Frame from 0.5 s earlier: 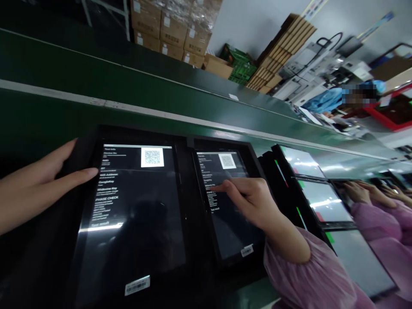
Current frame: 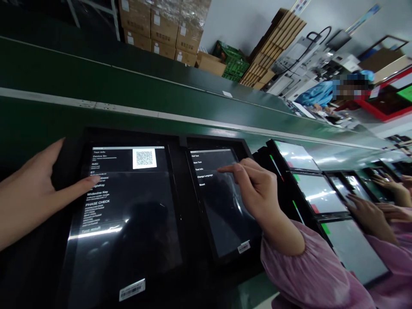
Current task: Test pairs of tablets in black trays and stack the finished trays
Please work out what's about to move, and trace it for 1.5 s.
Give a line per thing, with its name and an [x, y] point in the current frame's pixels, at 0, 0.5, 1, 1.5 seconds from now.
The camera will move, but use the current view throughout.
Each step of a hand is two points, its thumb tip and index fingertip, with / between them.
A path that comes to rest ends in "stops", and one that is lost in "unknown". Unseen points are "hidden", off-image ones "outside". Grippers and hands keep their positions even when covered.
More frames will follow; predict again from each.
right hand: [236, 165]/[218, 170] [219, 167]/[209, 164] [225, 169]/[210, 172] [219, 174]/[208, 181]

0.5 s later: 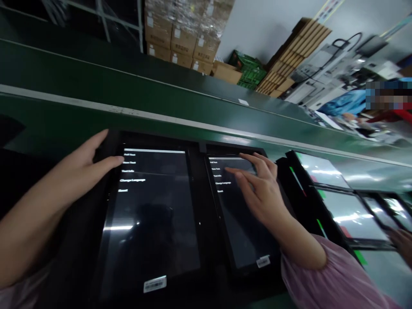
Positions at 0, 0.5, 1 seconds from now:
left hand: [122, 151]/[112, 130] [128, 152]/[121, 131] [116, 163]/[102, 134]
right hand: [238, 174]/[227, 169] [245, 176]/[229, 178] [239, 180]/[226, 186]

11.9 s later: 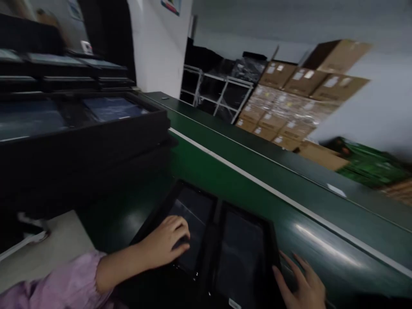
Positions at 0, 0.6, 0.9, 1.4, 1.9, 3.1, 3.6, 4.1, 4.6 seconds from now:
black tray with two tablets: [211, 253] [206, 247] [206, 249] [203, 239] [211, 241] [218, 238] [227, 232] stops
left hand: [187, 248]/[188, 241] [208, 208]/[208, 185] [212, 197]/[211, 182] [213, 194]/[211, 186] [228, 191]/[226, 191] [194, 189]/[186, 181] [192, 192]/[188, 180] [186, 222]/[176, 189] [189, 207]/[182, 185]
right hand: [274, 269]/[275, 258] [255, 233]/[260, 232] [253, 227]/[260, 226] [273, 238]/[274, 233] [285, 263]/[285, 253] [282, 261]/[303, 266] [282, 269]/[278, 263] [273, 291]/[263, 276] [266, 286]/[253, 271]

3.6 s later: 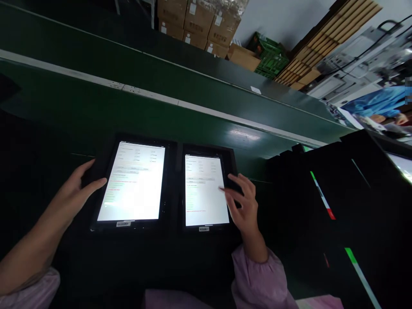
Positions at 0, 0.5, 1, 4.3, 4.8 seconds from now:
left hand: [106, 177]/[94, 160] [120, 218]/[81, 184] [109, 201]/[87, 174] unknown
right hand: [224, 195]/[220, 190] [221, 217]/[212, 211] [215, 219]/[203, 216] [226, 183]/[217, 181] [225, 182]/[218, 179]

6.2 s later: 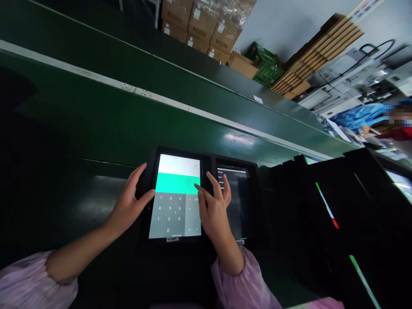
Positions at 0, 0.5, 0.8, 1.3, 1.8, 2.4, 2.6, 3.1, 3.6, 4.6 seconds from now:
black tray with two tablets: [207, 204] [208, 205] [208, 205] [210, 204] [216, 204] stops
left hand: [155, 187]/[146, 164] [161, 191]/[146, 164] [155, 188]/[145, 163] [152, 190]/[147, 162] [157, 174]/[151, 156] [165, 164]/[152, 150] [162, 161]/[153, 149] [162, 163]/[155, 148] [161, 168]/[154, 150] [161, 167]/[153, 149]
right hand: [199, 193]/[191, 187] [188, 202]/[177, 195] [199, 193]/[191, 186] [204, 193]/[195, 185] [238, 190]/[229, 184] [248, 190]/[237, 185] [247, 191]/[235, 186] [233, 199]/[221, 198] [249, 193]/[235, 194] [242, 193]/[232, 186]

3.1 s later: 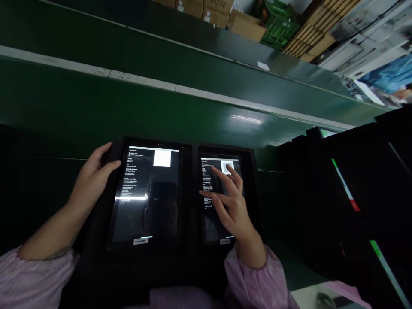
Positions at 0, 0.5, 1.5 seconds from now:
right hand: [211, 194]/[199, 193] [231, 186]/[216, 186] [224, 185]/[214, 177]

